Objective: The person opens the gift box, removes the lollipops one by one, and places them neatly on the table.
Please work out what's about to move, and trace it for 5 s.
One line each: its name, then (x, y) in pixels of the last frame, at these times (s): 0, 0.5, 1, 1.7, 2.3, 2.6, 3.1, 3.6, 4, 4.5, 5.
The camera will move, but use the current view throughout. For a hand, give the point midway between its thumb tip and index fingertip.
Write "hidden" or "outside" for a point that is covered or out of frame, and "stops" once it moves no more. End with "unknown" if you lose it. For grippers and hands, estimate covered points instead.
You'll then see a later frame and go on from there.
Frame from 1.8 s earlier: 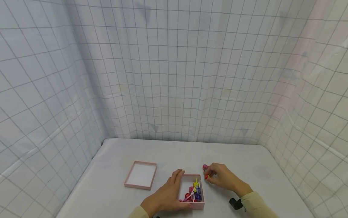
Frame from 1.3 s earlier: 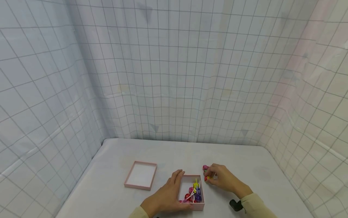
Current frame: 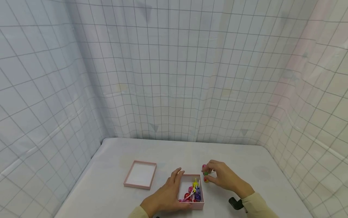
blue lollipop: (197, 190) (197, 190) (197, 190) (196, 190) (194, 185) (193, 183) (194, 180) (196, 178) (200, 176) (206, 178) (207, 182)
right hand: (199, 176) (191, 179) (188, 186) (188, 184) (188, 181) (189, 181) (193, 179) (197, 178) (201, 178) (207, 179) (208, 184)

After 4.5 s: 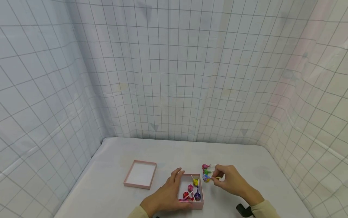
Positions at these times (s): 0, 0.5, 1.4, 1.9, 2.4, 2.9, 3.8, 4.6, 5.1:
blue lollipop: (206, 177) (207, 182) stops
right hand: (207, 179) (208, 183) (209, 186) (208, 185) (207, 182) (198, 179) (188, 182) (187, 181) (191, 178)

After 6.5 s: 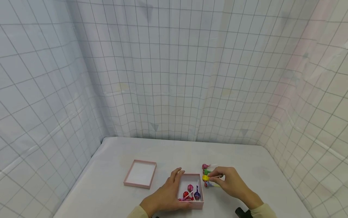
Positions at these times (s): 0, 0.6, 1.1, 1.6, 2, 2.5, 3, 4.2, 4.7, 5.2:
yellow lollipop: (206, 178) (208, 184) (207, 190) (207, 191) stops
pink lollipop: (190, 188) (190, 188) (190, 188) (190, 188) (190, 188) (190, 188) (190, 188) hidden (182, 191) (180, 188)
right hand: (203, 179) (206, 185) (205, 190) (204, 192) (205, 192) (206, 193) (206, 188) (182, 199) (181, 192) (180, 192)

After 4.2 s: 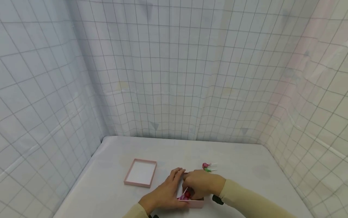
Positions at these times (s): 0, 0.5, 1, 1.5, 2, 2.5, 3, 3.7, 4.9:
pink lollipop: hidden (182, 190) (181, 187) (181, 184) (180, 188) (187, 174) (205, 165) (219, 159) (222, 165)
right hand: (182, 198) (182, 191) (181, 191) (174, 189) (174, 187) (180, 175) (196, 167) (211, 160) (214, 166)

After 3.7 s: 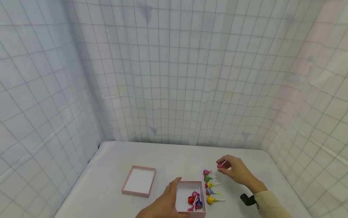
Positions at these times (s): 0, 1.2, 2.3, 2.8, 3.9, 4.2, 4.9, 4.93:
pink lollipop: (220, 166) (223, 172) stops
red lollipop: (191, 200) (191, 200) (191, 200) (191, 200) (190, 200) (189, 195) (192, 184) (193, 183)
right hand: (211, 166) (215, 173) (205, 171) (187, 186) (182, 201) (181, 197) (184, 187) (184, 186)

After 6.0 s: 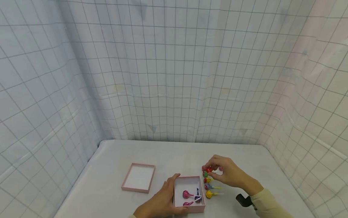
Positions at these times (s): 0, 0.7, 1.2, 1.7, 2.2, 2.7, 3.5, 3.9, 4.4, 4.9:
red lollipop: (208, 170) (220, 167) (223, 168) (225, 170) stops
right hand: (202, 171) (212, 168) (216, 169) (218, 171) (217, 173) (217, 174) (218, 173) (218, 172) (210, 179) (189, 188)

